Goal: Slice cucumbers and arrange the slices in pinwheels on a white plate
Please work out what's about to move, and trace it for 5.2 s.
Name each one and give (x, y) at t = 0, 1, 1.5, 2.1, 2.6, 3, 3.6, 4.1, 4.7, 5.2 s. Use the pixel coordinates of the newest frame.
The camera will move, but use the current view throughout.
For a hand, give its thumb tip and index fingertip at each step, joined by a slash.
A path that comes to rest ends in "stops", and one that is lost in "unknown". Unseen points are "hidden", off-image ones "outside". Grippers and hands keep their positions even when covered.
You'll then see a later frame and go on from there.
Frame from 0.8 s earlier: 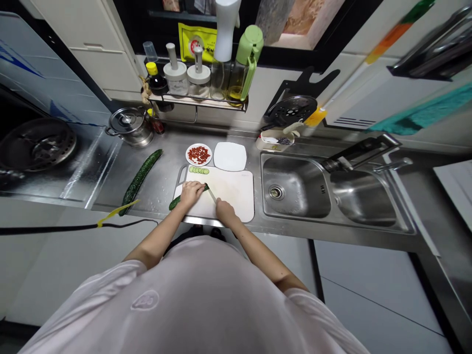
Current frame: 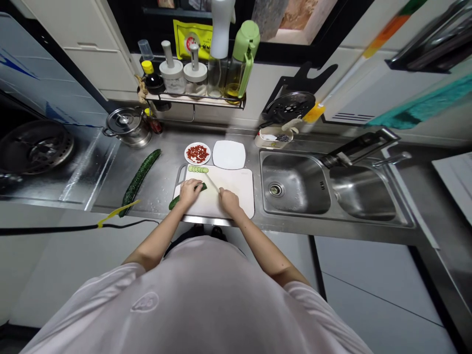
kitchen knife with black handle: (217, 188) (231, 194) (230, 198) (231, 199) (232, 199) (232, 199) (232, 199) (232, 200) (228, 197) (227, 184)
thin cucumber slice: hidden (212, 188) (206, 180) (207, 171) stops
left hand: (202, 185)/(203, 183) (213, 190)/(214, 186) (206, 179)/(202, 179) (203, 172)/(204, 170) (203, 170)/(205, 167) (206, 171)/(207, 170) (206, 171)/(207, 170) (205, 171)/(205, 169) (199, 181)/(198, 179) (200, 185)/(200, 183)
right hand: (222, 194)/(220, 193) (232, 198)/(226, 189) (235, 201)/(230, 193) (236, 203)/(232, 195) (237, 204)/(233, 196) (237, 204)/(233, 196) (236, 204)/(233, 196) (238, 206)/(234, 197) (235, 202)/(231, 194) (230, 191)/(227, 187)

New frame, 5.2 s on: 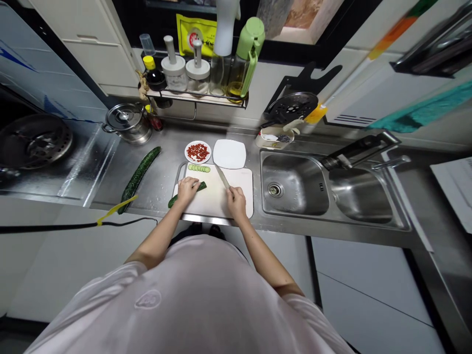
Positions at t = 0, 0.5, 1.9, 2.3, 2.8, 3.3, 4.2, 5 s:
kitchen knife with black handle: (226, 184) (222, 180) (210, 189) (211, 190) (214, 196) (210, 191) stops
right hand: (229, 191)/(226, 186) (224, 187)/(221, 188) (213, 193)/(214, 194) (214, 196)/(214, 196) (218, 204)/(217, 203) (216, 198)/(213, 197) stops

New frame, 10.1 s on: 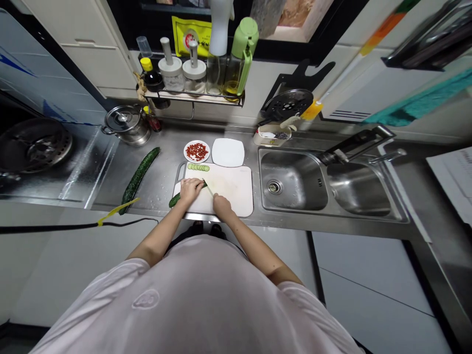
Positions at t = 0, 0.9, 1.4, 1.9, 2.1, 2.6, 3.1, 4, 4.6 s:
kitchen knife with black handle: (212, 193) (211, 191) (215, 199) (219, 197) (225, 193) (230, 193) stops
thin cucumber slice: hidden hidden hidden (210, 184) (211, 184) (212, 185) (209, 178) (209, 168) (210, 168)
left hand: (203, 184)/(204, 184) (203, 184)/(204, 183) (203, 184)/(204, 184) (203, 184)/(204, 181) (200, 180)/(200, 177) (213, 187)/(213, 183) (208, 177)/(206, 176) (208, 167)/(207, 167) (208, 167)/(207, 169)
right hand: (218, 201)/(215, 200) (217, 199)/(214, 197) (221, 207)/(219, 205) (224, 202)/(222, 202) (230, 196)/(228, 194) (234, 197)/(230, 188) (236, 200)/(233, 192) stops

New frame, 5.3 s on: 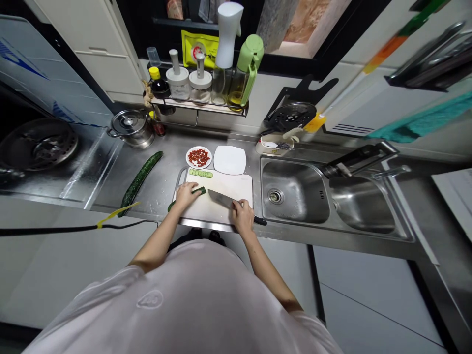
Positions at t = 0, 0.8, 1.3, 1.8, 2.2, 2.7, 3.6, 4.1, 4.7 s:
kitchen knife with black handle: (231, 204) (231, 201) (233, 199) (233, 199) (238, 198) (236, 202) (230, 200) (218, 201) (217, 201)
short cut cucumber: (187, 199) (171, 186) (166, 186) stops
thin cucumber slice: (210, 175) (210, 175) (210, 175) (210, 175) (210, 175) (209, 175) (203, 184) stops
left hand: (200, 192)/(198, 185) (180, 183)/(175, 177) (174, 182)/(168, 178) (174, 182)/(168, 178) (181, 179)/(175, 171) (210, 176)/(210, 172) (202, 184)/(201, 183) (198, 186)/(197, 184) (197, 186)/(197, 184)
right hand: (235, 208)/(233, 202) (234, 206)/(233, 203) (236, 205)/(234, 202) (236, 206)/(235, 203) (239, 205)/(237, 207) (238, 207)/(236, 210) (234, 206)/(232, 207) (221, 206)/(222, 208) (221, 206)/(221, 207)

